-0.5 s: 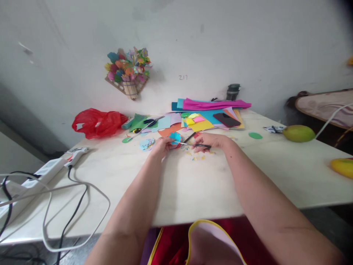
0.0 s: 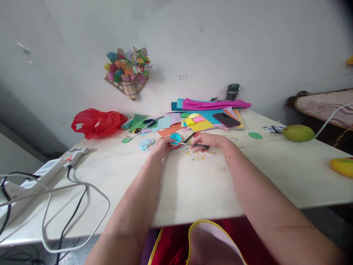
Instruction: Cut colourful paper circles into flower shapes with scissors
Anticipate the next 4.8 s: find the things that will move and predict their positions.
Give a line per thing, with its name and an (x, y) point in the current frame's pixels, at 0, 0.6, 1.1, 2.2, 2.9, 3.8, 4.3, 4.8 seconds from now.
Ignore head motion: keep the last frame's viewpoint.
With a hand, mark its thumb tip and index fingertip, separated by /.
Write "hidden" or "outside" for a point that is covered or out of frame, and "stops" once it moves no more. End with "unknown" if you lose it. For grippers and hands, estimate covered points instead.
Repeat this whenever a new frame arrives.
black-handled scissors: (184, 144) (184, 144) (185, 144) (184, 144) (184, 143) (191, 135) (187, 130) (187, 129)
blue paper flower: (175, 138) (175, 137) (176, 137) (177, 138) (176, 137) (168, 132) (176, 135) (178, 136)
left hand: (175, 141)/(174, 138) (175, 140)/(175, 138) (175, 140)/(174, 138) (176, 141)/(174, 140) (176, 141)/(174, 139) (169, 135)/(167, 133) (176, 138)/(175, 136) (178, 138)/(178, 136)
right hand: (192, 154)/(192, 151) (191, 152)/(192, 151) (192, 152)/(192, 151) (192, 153)/(192, 152) (191, 152)/(192, 151) (187, 141)/(189, 139) (178, 134)/(184, 131) (179, 133)/(185, 129)

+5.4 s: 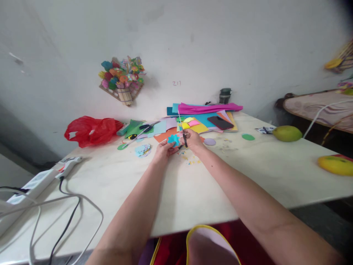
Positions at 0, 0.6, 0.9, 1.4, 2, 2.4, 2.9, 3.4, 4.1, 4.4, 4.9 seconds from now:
black-handled scissors: (183, 132) (182, 133) (182, 134) (179, 142) stops
blue paper flower: (174, 140) (173, 140) (169, 138) (164, 137) stops
left hand: (176, 142)/(174, 142) (176, 140)/(175, 142) (172, 138)/(171, 140) stops
right hand: (177, 137)/(180, 133) (176, 137)/(180, 133) (175, 140)/(179, 137) (174, 146)/(182, 149) (173, 148)/(182, 150) (173, 148)/(181, 150) (174, 148)/(181, 149) (174, 150)/(180, 149) stops

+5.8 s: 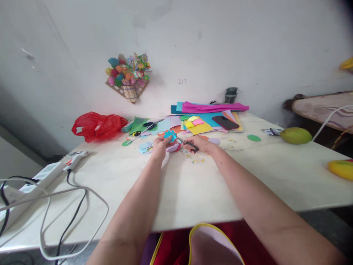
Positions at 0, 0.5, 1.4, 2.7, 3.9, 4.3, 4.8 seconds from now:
blue paper flower: (170, 136) (170, 136) (180, 145) (170, 137) (172, 139) stops
left hand: (174, 136)/(172, 137) (174, 135)/(172, 137) (183, 146)/(182, 146) (172, 138)/(170, 137) (174, 141)/(172, 141) stops
right hand: (180, 149)/(184, 148) (179, 146)/(185, 149) (183, 144)/(183, 137) (188, 147)/(193, 147) (191, 156)/(193, 154) stops

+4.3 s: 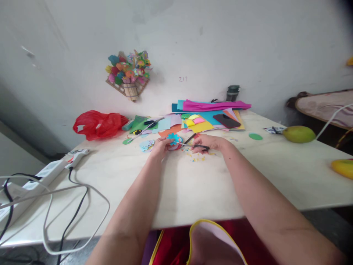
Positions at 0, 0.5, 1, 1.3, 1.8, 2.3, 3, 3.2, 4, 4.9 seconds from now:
black-handled scissors: (184, 144) (184, 144) (184, 144) (185, 143) (185, 143) (185, 144) (189, 139) (188, 139) (190, 144) (190, 144)
right hand: (191, 154)/(193, 153) (191, 154)/(192, 152) (191, 153)/(192, 152) (191, 153)/(191, 152) (190, 153)/(192, 152) (193, 154)/(194, 152) (192, 146)/(194, 144) (193, 145)/(191, 142) (179, 139)/(181, 142) (183, 138)/(184, 139)

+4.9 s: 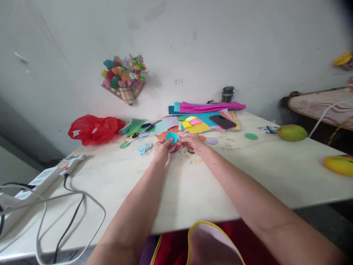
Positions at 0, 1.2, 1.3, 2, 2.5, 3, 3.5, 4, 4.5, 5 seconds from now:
black-handled scissors: (187, 146) (187, 146) (187, 146) (187, 146) (185, 141) (187, 139) (179, 139) (177, 143) stops
blue paper flower: (172, 138) (177, 141) (177, 142) (176, 141) (170, 138) (166, 137) stops
left hand: (175, 138)/(172, 139) (180, 142)/(178, 142) (180, 142)/(179, 143) (179, 140)/(176, 143) (172, 137)/(171, 140) (168, 136)/(166, 138) stops

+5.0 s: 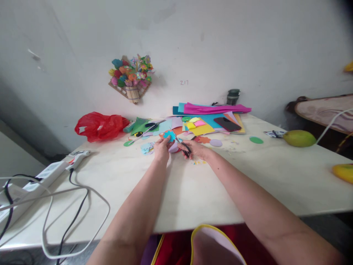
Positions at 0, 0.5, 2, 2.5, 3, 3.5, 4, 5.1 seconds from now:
black-handled scissors: (181, 143) (181, 143) (182, 144) (182, 143) (182, 143) (182, 143) (181, 143) (193, 133)
blue paper flower: (169, 135) (169, 135) (169, 136) (170, 136) (170, 136) (170, 136) (169, 136) (176, 138)
right hand: (175, 146)/(181, 150) (175, 146)/(181, 149) (176, 147)/(182, 149) (177, 148)/(182, 149) (177, 148)/(183, 149) (176, 148)/(181, 149) (176, 148)/(181, 149) (184, 139)/(189, 134)

